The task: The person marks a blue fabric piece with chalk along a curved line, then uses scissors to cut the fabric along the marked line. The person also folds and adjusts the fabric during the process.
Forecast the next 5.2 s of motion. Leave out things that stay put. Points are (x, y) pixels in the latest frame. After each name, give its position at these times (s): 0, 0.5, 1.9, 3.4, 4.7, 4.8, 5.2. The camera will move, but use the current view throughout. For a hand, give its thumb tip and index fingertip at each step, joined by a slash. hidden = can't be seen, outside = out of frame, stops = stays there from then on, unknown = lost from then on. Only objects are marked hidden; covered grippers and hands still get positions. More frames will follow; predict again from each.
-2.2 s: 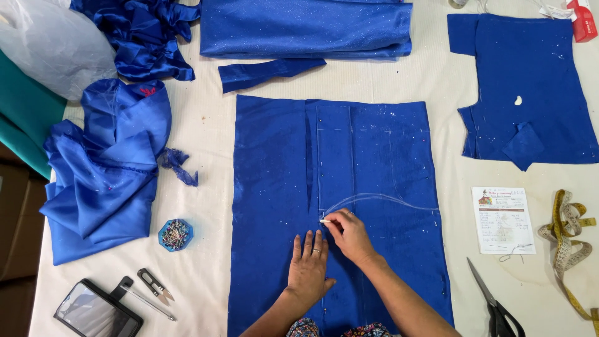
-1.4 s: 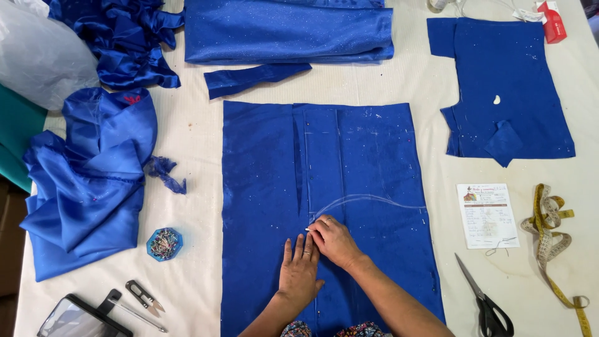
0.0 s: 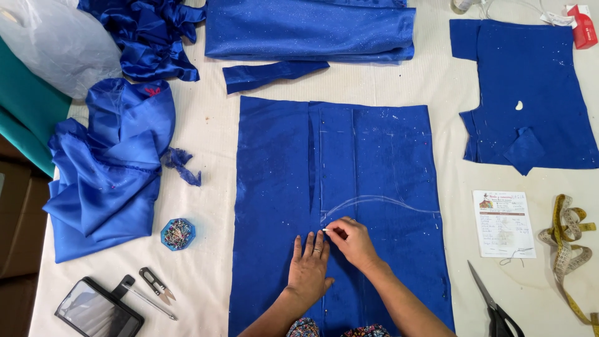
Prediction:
left hand: (334, 279)/(327, 241) (334, 279)/(327, 240) (333, 279)/(327, 239) (333, 280)/(327, 240) (332, 280)/(325, 241) (329, 278)/(322, 239) (314, 280)/(313, 236)
right hand: (327, 230)/(327, 231) (326, 235)/(327, 228) (327, 233)/(325, 230) (323, 224)/(319, 222) (324, 222)/(322, 219) (323, 223)/(320, 221) (318, 224)/(315, 223)

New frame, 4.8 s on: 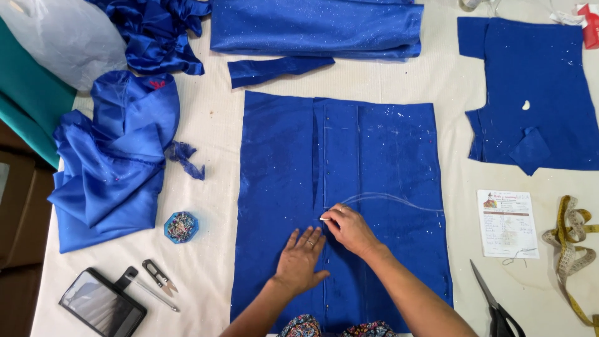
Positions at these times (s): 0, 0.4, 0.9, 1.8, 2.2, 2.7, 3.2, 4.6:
white tailor's chalk: (324, 219) (319, 221) (320, 220) (323, 220) (314, 222) (313, 222) (399, 261) (459, 219)
left hand: (330, 274)/(323, 235) (316, 276)/(316, 232) (309, 279)/(314, 236) (307, 280)/(312, 238) (307, 281)/(313, 238) (307, 281)/(313, 238) (311, 278)/(316, 233) (440, 237)/(433, 218)
right hand: (326, 220)/(323, 217) (320, 221)/(317, 219) (319, 221)/(320, 221) (322, 221)/(322, 220) (316, 222)/(315, 222) (314, 222)/(313, 222) (400, 268)/(400, 256) (460, 220)/(457, 216)

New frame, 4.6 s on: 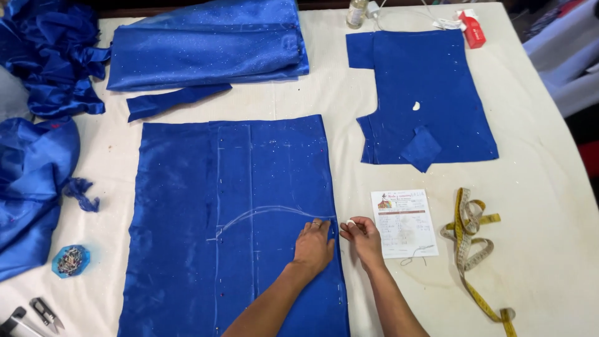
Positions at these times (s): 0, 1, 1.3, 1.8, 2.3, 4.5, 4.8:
chalk-marked blue fabric panel: (236, 229) (236, 224) (237, 224) (237, 225) (239, 224) (326, 169) (270, 148)
white tailor's chalk: (350, 223) (321, 213) (319, 213) (318, 213) (314, 212) hidden hidden
left hand: (333, 242)/(328, 224) (319, 223)/(317, 213) (319, 221)/(316, 213) (319, 221)/(315, 213) (319, 221)/(315, 213) outside/(270, 12) (145, 86)/(171, 93)
right hand: (349, 223)/(349, 219) (322, 216)/(322, 212) (320, 215)/(321, 212) (320, 215)/(319, 212) (317, 214)/(317, 211) (499, 324)/(498, 322) (328, 331)/outside

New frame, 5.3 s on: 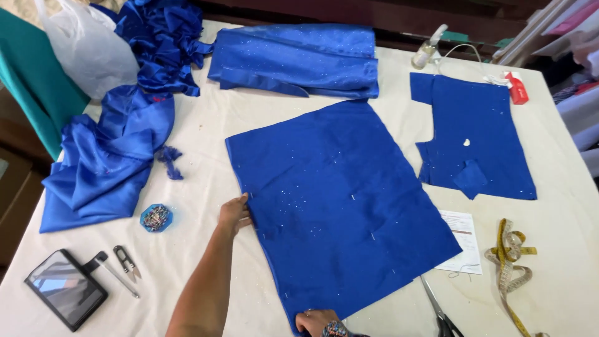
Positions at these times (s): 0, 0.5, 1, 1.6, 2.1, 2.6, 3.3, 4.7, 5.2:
chalk-marked blue fabric panel: (332, 201) (334, 202) (331, 202) (308, 221) (307, 223) (280, 225) (278, 225) stops
left hand: (247, 193)/(248, 201) (280, 267)/(282, 270) (299, 295)/(298, 295) (216, 294)/(208, 297) (309, 277)/(309, 256) (303, 232)/(291, 238) (273, 238)/(265, 233) (317, 235)/(290, 220) (318, 234)/(287, 220)
right hand: (298, 334)/(301, 330) (351, 312)/(353, 318) (408, 313)/(407, 315) (393, 302)/(412, 304) (381, 302)/(391, 308) (286, 301)/(299, 294) (326, 257)/(330, 264) (333, 234)/(332, 223) (325, 231)/(320, 226)

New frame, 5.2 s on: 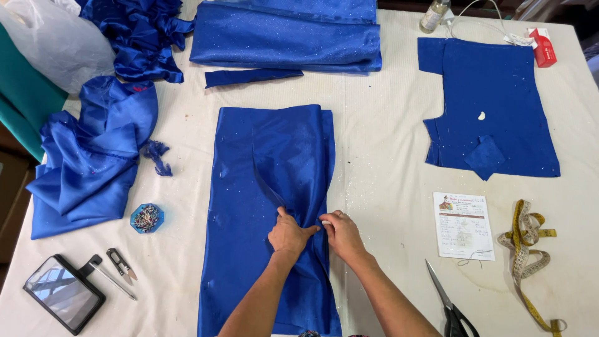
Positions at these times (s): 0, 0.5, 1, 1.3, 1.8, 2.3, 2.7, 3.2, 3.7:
chalk-marked blue fabric panel: (271, 217) (271, 216) (272, 216) (272, 216) (287, 216) (301, 195) (265, 232) (274, 215) (339, 128)
white tailor's chalk: (326, 222) (327, 223) (356, 233) (416, 255) hidden hidden hidden hidden hidden
left hand: (317, 228)/(284, 214) (318, 227)/(303, 227) (314, 225)/(303, 222) (318, 223)/(305, 221) (341, 210)/(328, 205) (239, 201)/(241, 183) (197, 278)/(207, 281) (238, 243)/(232, 237) (202, 150)/(208, 118)
right hand: (325, 224)/(320, 219) (328, 227)/(320, 221) (356, 236)/(352, 227) (414, 258)/(410, 250) (369, 289)/(366, 286) (398, 266)/(382, 275) (338, 267)/(347, 246) (339, 206)/(343, 205) (513, 147)/(510, 144)

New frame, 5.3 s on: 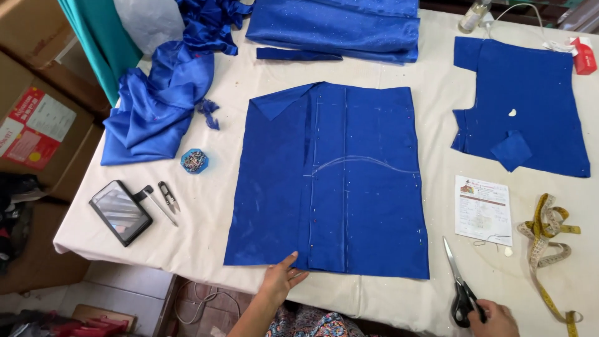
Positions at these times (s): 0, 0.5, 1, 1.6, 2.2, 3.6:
large black-handled scissors: (460, 282) (391, 293) (299, 307) (292, 288) (294, 291) (295, 268)
left hand: (297, 251)/(288, 261) (289, 259)/(292, 265) (291, 264)/(285, 280) stops

